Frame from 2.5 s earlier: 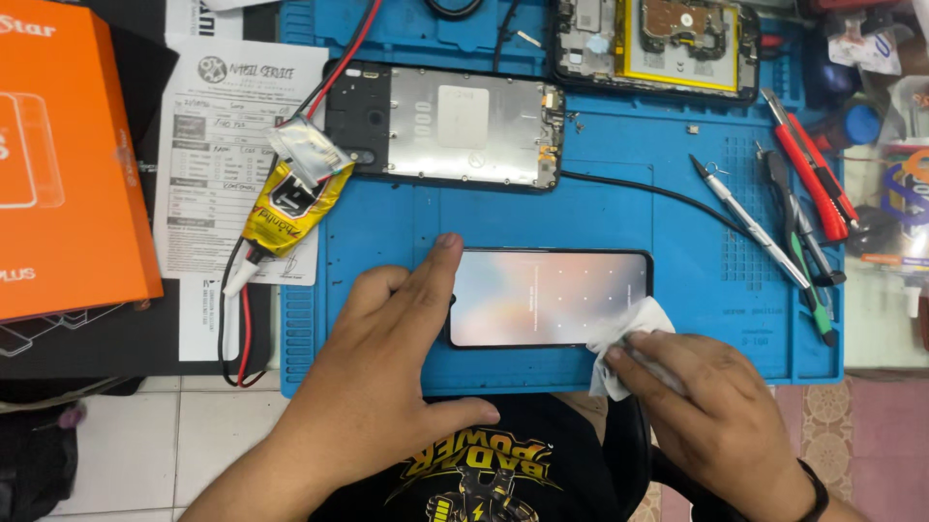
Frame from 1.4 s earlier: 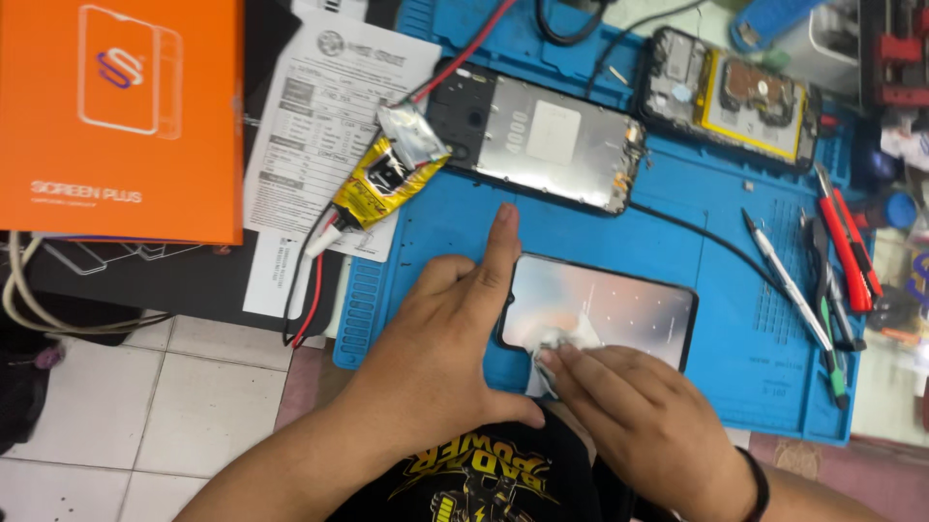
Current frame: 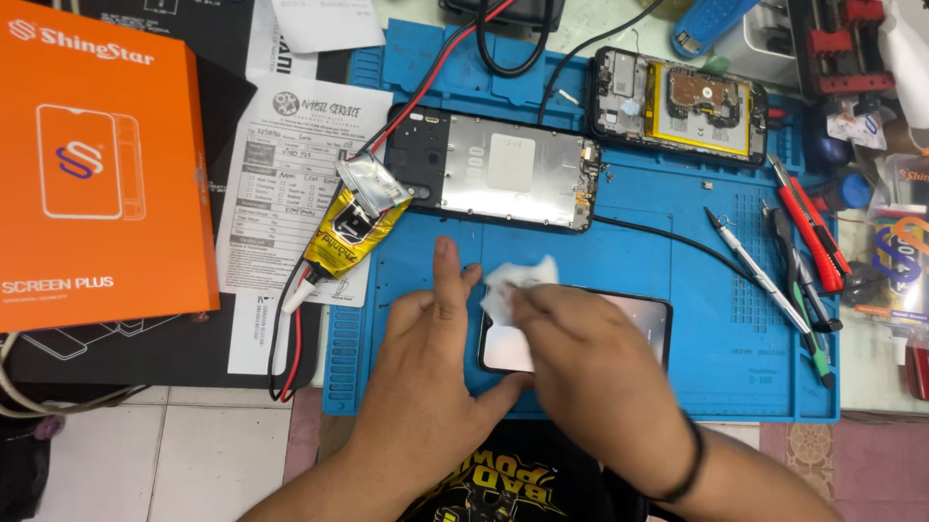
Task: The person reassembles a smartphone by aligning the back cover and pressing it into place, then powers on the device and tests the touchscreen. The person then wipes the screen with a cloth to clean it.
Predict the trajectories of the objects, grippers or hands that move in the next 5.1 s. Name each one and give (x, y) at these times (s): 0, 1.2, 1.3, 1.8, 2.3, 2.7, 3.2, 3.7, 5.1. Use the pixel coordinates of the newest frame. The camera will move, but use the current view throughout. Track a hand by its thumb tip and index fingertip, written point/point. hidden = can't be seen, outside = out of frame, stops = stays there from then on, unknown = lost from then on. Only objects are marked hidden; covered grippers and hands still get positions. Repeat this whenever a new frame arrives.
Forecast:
crumpled white cleaning cloth: (517, 290) (661, 360) (663, 332) (506, 278) (477, 284) (495, 268) (490, 361) (616, 387) (649, 391)
left hand: (522, 382)/(439, 240) (496, 398)/(424, 268) (498, 401)/(423, 270) (513, 404)/(427, 272) (517, 402)/(422, 271) (512, 394)/(426, 265) (500, 388)/(426, 254) (472, 394)/(441, 254) (479, 392)/(416, 257)
right hand: (553, 346)/(533, 314) (644, 378)/(648, 368) (649, 377)/(654, 367) (555, 331)/(518, 310) (532, 342)/(492, 309) (512, 353)/(477, 300) (555, 402)/(513, 366) (651, 432)/(617, 395) (646, 431)/(661, 412)

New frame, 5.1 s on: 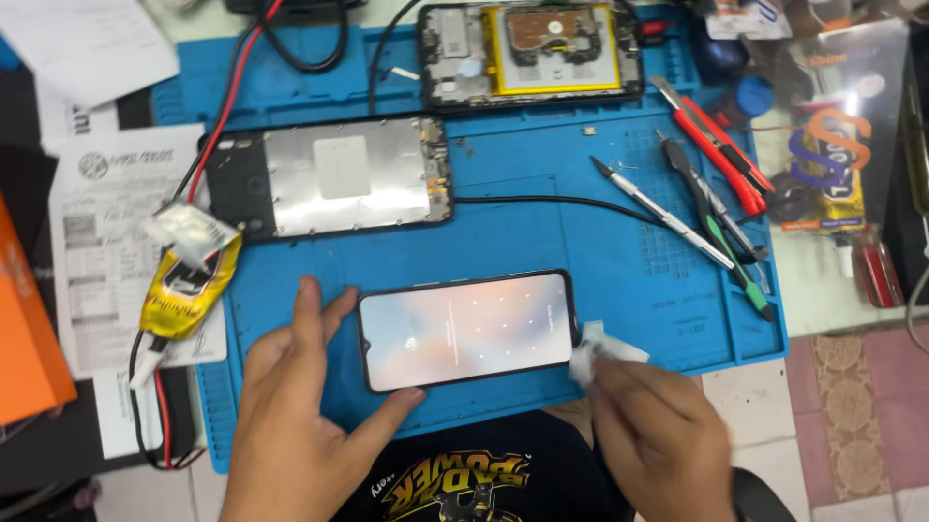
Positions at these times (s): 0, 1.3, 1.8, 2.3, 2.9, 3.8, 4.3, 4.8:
crumpled white cleaning cloth: (602, 352) (398, 272) (376, 281) (608, 283) (409, 377) (651, 266) (699, 180) (668, 163)
left hand: (413, 397)/(302, 278) (440, 393)/(326, 282) (437, 383)/(282, 303) (448, 402)/(320, 286) (441, 421)/(332, 281) (480, 439)/(445, 375) (436, 500)/(437, 484) (376, 375)/(365, 367)
right hand: (606, 394)/(616, 372) (472, 308)/(414, 294) (428, 348)/(378, 311) (650, 338)/(629, 308) (465, 428)/(427, 391) (674, 298)/(676, 283) (723, 237)/(753, 199) (630, 295)/(668, 261)

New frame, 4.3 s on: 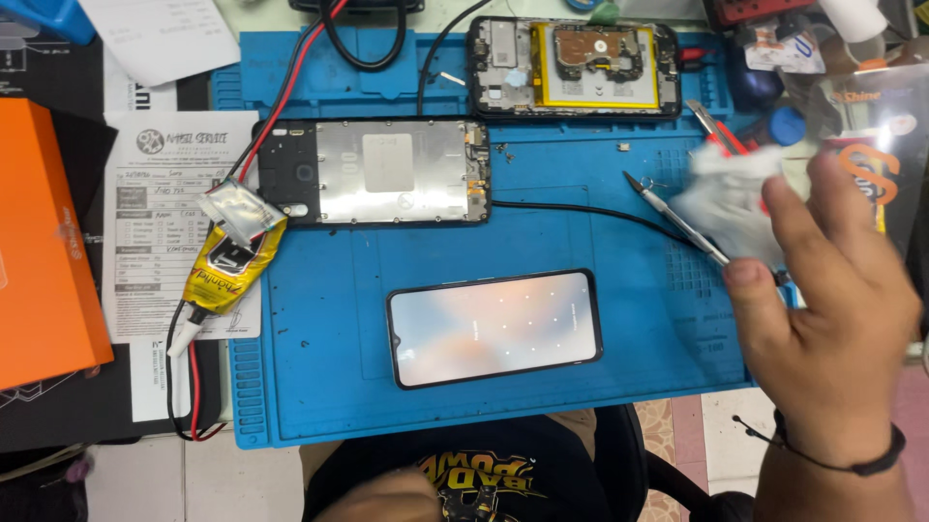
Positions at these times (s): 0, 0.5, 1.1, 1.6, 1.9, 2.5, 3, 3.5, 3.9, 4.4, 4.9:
black smartphone with working screen: (493, 328) (493, 328) (493, 328) (493, 328) (493, 328) (484, 324) (483, 320) (467, 271) (417, 262) (444, 269) (440, 268)
crumpled white cleaning cloth: (730, 203) (701, 185) stops
left hand: (436, 502)/(438, 486) (384, 373)/(373, 364) (359, 394)/(339, 381) (405, 434)/(375, 389) (470, 508)/(462, 463) (408, 413)/(397, 380) (441, 435)/(419, 395) (339, 348)/(432, 286) (319, 257)/(472, 224) (349, 258)/(470, 232) (344, 256)/(480, 235)
right hand: (748, 261)/(781, 226) (648, 312)/(689, 281) (633, 447)/(634, 423) (550, 464)/(548, 424) (563, 417)/(576, 335) (502, 376)/(477, 273) (515, 374)/(490, 267) (450, 360)/(502, 239) (431, 346)/(491, 224) (437, 313)/(479, 187) (510, 361)/(533, 291)

